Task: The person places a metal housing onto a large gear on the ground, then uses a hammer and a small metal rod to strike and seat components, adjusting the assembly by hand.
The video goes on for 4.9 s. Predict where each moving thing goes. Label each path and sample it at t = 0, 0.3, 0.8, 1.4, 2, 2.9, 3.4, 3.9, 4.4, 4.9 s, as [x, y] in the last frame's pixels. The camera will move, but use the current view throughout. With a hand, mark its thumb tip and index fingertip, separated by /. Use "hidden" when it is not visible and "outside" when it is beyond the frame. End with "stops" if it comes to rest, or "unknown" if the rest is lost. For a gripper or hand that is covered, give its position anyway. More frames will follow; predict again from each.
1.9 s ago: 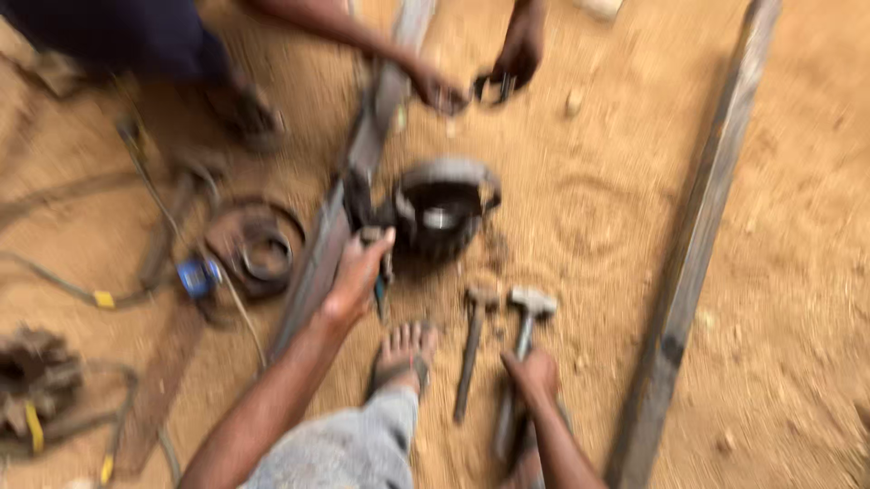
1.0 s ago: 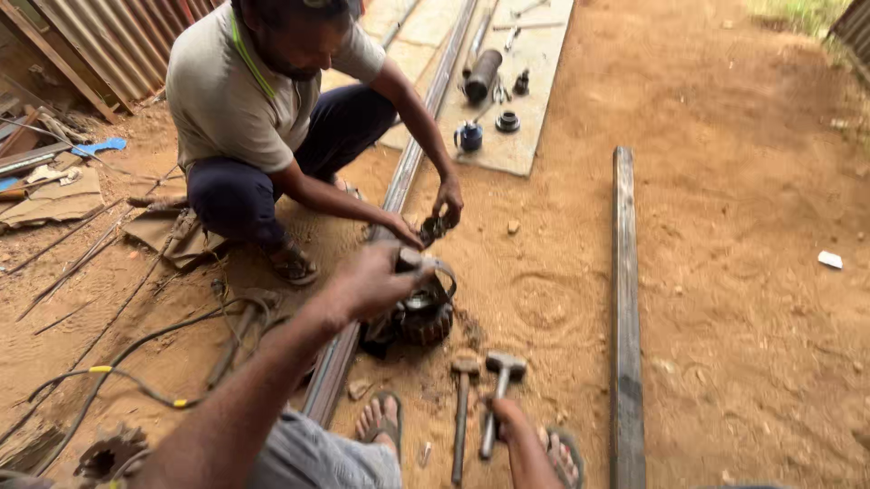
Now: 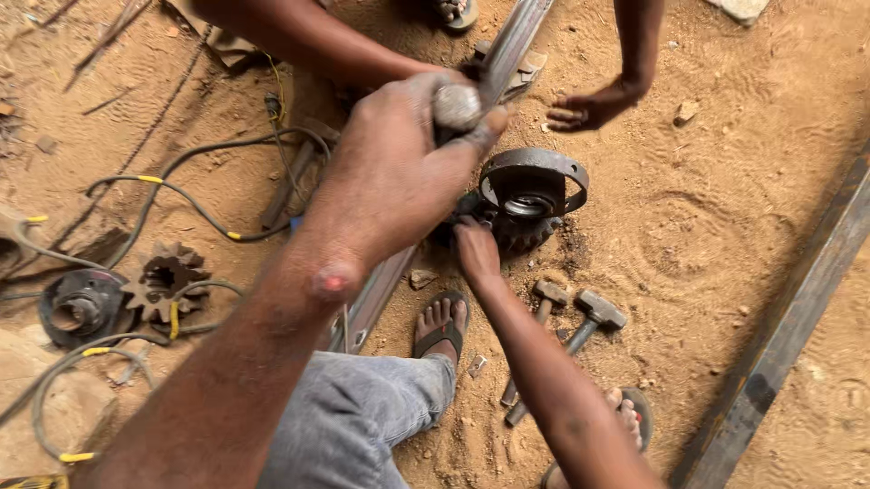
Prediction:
steel chisel with teal shank: [457, 110] [445, 102] [521, 141] [523, 123] [531, 127] [520, 137] [526, 106] [473, 153] [480, 143] [479, 145]
black rag: [465, 217] [526, 274] [787, 355] outside outside [838, 350] [759, 409] [768, 355] stops
round dark metal housing: [533, 190] [533, 190] [533, 190] [533, 190] [533, 190] [533, 190] [533, 190] [533, 167] [530, 146] [533, 145]
left hand: [505, 109]/[479, 115] [490, 101]/[456, 105] [559, 154]/[538, 151] [554, 141]/[524, 149] [569, 142]/[533, 145] [556, 153]/[526, 155] [559, 128]/[535, 125] [499, 162]/[493, 137] [505, 152]/[496, 137] [503, 154]/[499, 134]
right hand: [458, 248]/[454, 239] [556, 231]/[557, 209] [794, 292]/[795, 297] outside outside outside [750, 381]/[758, 352] [587, 173]/[594, 144] [574, 138]/[571, 123] [584, 138]/[576, 124]

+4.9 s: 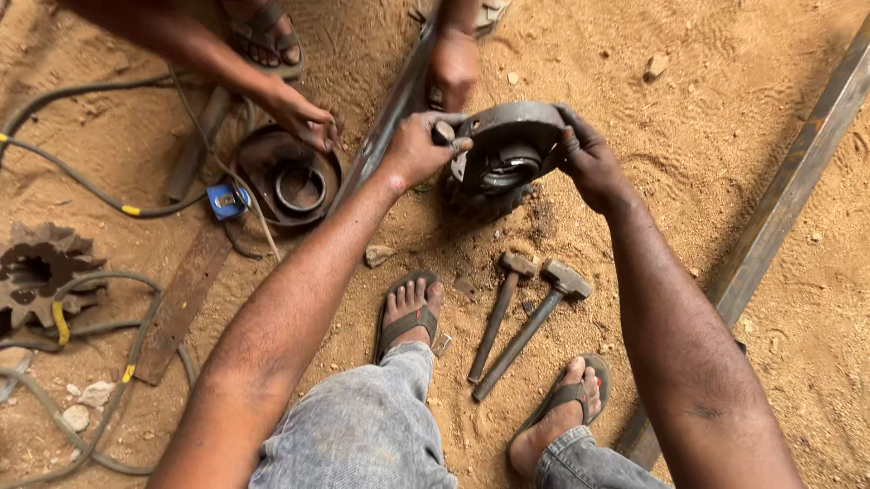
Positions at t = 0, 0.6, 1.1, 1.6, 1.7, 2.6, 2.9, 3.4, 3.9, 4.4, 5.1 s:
steel chisel with teal shank: [443, 134] [457, 132] [457, 129] [457, 138] [456, 138] [420, 115] [479, 92] [496, 74] [465, 81] [511, 97] [601, 97]
large steel-handled hammer: [531, 325] [531, 325] [531, 325] [541, 320] [543, 319] [561, 330] [560, 328] [561, 331] [563, 329] [576, 329] [679, 259]
round dark metal housing: [510, 147] [510, 138] [517, 131] [530, 131] [531, 128] [546, 131] stops
left hand: [472, 147]/[466, 119] [483, 141]/[474, 117] [483, 140]/[471, 114] [480, 144]/[469, 112] [476, 147]/[463, 118] [457, 100]/[448, 107] [494, 98]/[494, 67] [505, 84]/[506, 62] [471, 79]/[459, 62] [522, 107]/[511, 95] [594, 104]/[616, 97]
right hand: [566, 130]/[555, 107] [565, 124]/[554, 106] [559, 278]/[560, 279] [543, 314]/[549, 328] [537, 315]/[545, 327] [552, 317]/[548, 324] [551, 316]/[548, 325] [549, 320]/[548, 330] [551, 320]/[549, 327] [561, 319]/[563, 319] [635, 272]/[655, 259]

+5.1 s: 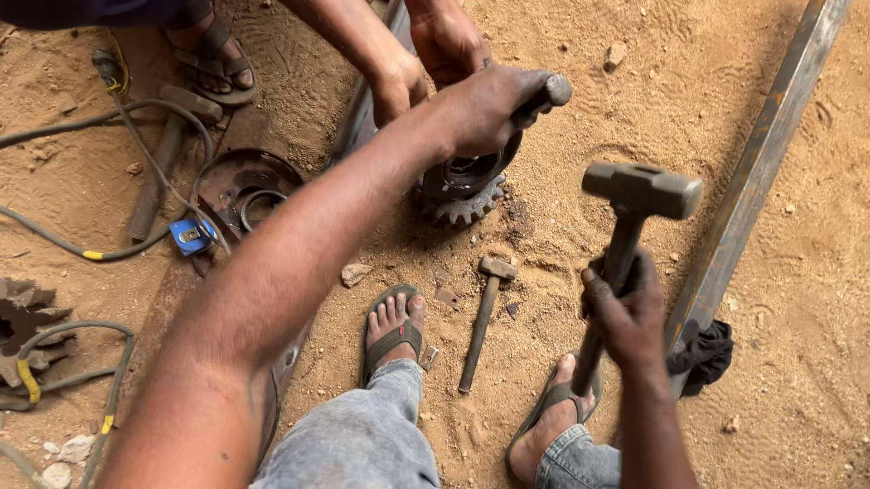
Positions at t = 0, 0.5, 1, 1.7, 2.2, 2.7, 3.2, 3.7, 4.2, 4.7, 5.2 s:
steel chisel with teal shank: [533, 106] [532, 103] [515, 100] [497, 112] [477, 109] [483, 125] [492, 133] [468, 118] [451, 125] [448, 143] [437, 136]
large steel-handled hammer: [618, 258] [806, 148] [795, 169] [685, 214] [695, 201] [683, 204] [754, 234] [661, 176] [580, 327] [572, 310] [573, 314]
left hand: [527, 114]/[546, 105] [511, 121]/[539, 99] [516, 111]/[526, 96] [503, 124]/[508, 101] [489, 118]/[490, 102] [487, 137]/[499, 111] [501, 139]/[501, 123] [486, 129]/[486, 106] [447, 139]/[443, 120] [451, 157]/[448, 119] [454, 142]/[447, 122]
right hand: [589, 272]/[606, 257] [618, 189]/[634, 163] [738, 198]/[760, 184] [646, 247]/[665, 228] [643, 233]/[670, 207] [638, 244]/[662, 217] [678, 216]/[697, 191] [641, 231]/[667, 212] [559, 325]/[570, 308] [553, 315]/[560, 307] [554, 319]/[562, 309]

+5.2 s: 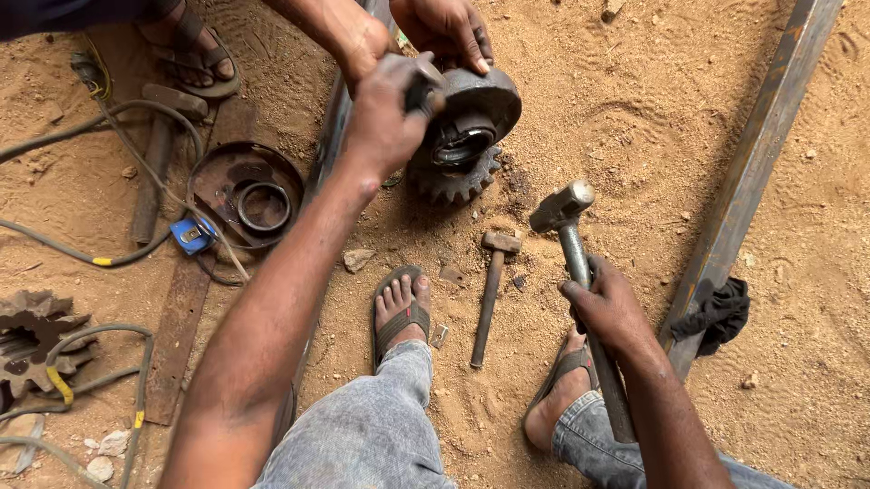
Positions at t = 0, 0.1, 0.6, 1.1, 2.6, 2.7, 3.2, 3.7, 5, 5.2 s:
steel chisel with teal shank: [423, 92] [399, 75] [491, 76] [489, 82] [412, 92] [409, 87] [395, 220] [385, 216] [392, 222] [397, 234]
large steel-handled hammer: [582, 283] [582, 281] [580, 279] [583, 276] [598, 324] [583, 337] [545, 343] [532, 365] [515, 362] [515, 362]
left hand: [443, 98]/[434, 75] [428, 73]/[422, 68] [501, 84]/[520, 75] [518, 98]/[515, 79] [446, 87]/[446, 60] [434, 87]/[427, 64] [417, 190]/[411, 190] [410, 189]/[405, 192] [391, 237]/[387, 224] [400, 204]/[391, 182]
right hand: [562, 287]/[571, 273] [563, 288]/[573, 274] [559, 285]/[573, 265] [563, 283]/[575, 270] [579, 330]/[585, 314] [564, 338]/[568, 327] [532, 337]/[533, 336] [516, 370]/[529, 367] [510, 327]/[513, 330] [511, 324]/[514, 330]

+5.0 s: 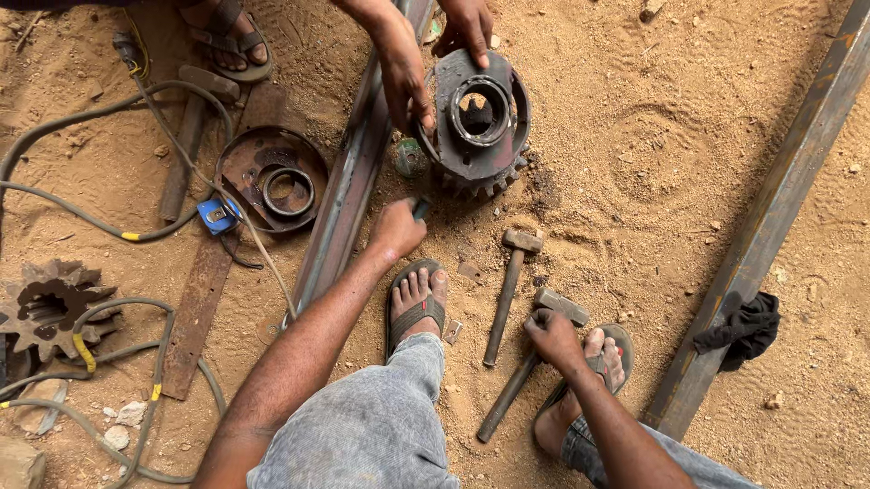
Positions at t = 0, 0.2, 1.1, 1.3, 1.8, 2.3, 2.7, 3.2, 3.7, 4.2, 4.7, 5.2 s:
steel chisel with teal shank: [416, 212] [421, 223] [421, 223] [421, 223] [411, 225] [424, 223] [411, 202] [415, 185] [422, 161] [439, 144] [458, 126] [571, 96]
round dark metal housing: [476, 115] [476, 115] [475, 131] [474, 131] [474, 131] [474, 131] [474, 131] [479, 131] [479, 122] [498, 123] [508, 99] [508, 99]
left hand: [414, 228]/[411, 214] [425, 195]/[418, 173] [437, 179]/[428, 187] [438, 180]/[429, 187] [415, 230]/[412, 219] [425, 218]/[423, 212] [430, 173]/[421, 188] [440, 159]/[429, 166] [452, 167]/[434, 130] [463, 157]/[448, 107] [463, 127]/[475, 117] [593, 123]/[596, 101]

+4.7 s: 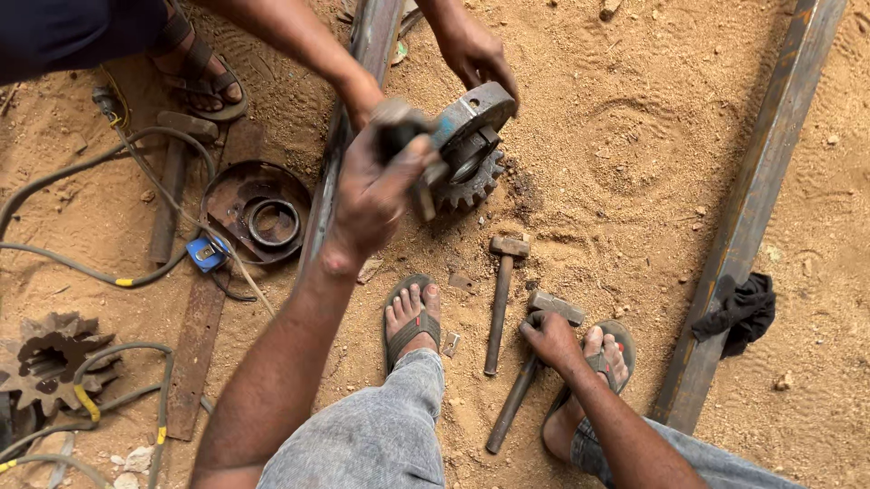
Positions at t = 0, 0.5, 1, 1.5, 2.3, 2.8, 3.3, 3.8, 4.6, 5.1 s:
steel chisel with teal shank: [406, 152] [517, 109] [414, 98] [429, 132] [466, 86] [448, 91] [451, 87] [450, 89] [451, 111] [458, 90]
large steel-handled hammer: [531, 363] [531, 363] [531, 363] [531, 363] [531, 363] [531, 363] [531, 363] [568, 341] [593, 179] [585, 101]
left hand: [415, 151]/[428, 138] [546, 131]/[548, 108] [417, 81]/[421, 68] [451, 132]/[448, 122] [498, 98]/[483, 89] [476, 96]/[460, 91] [482, 99]/[462, 86] [480, 100]/[456, 76] [484, 115]/[464, 104] [488, 98]/[463, 97]
right hand: [524, 327]/[528, 337] [524, 325]/[527, 334] [520, 326]/[526, 332] [524, 325]/[527, 332] [526, 330]/[530, 335] [525, 328]/[529, 332] [544, 337]/[561, 337] [559, 333]/[579, 316] [576, 219]/[616, 138] [573, 164]/[615, 59]

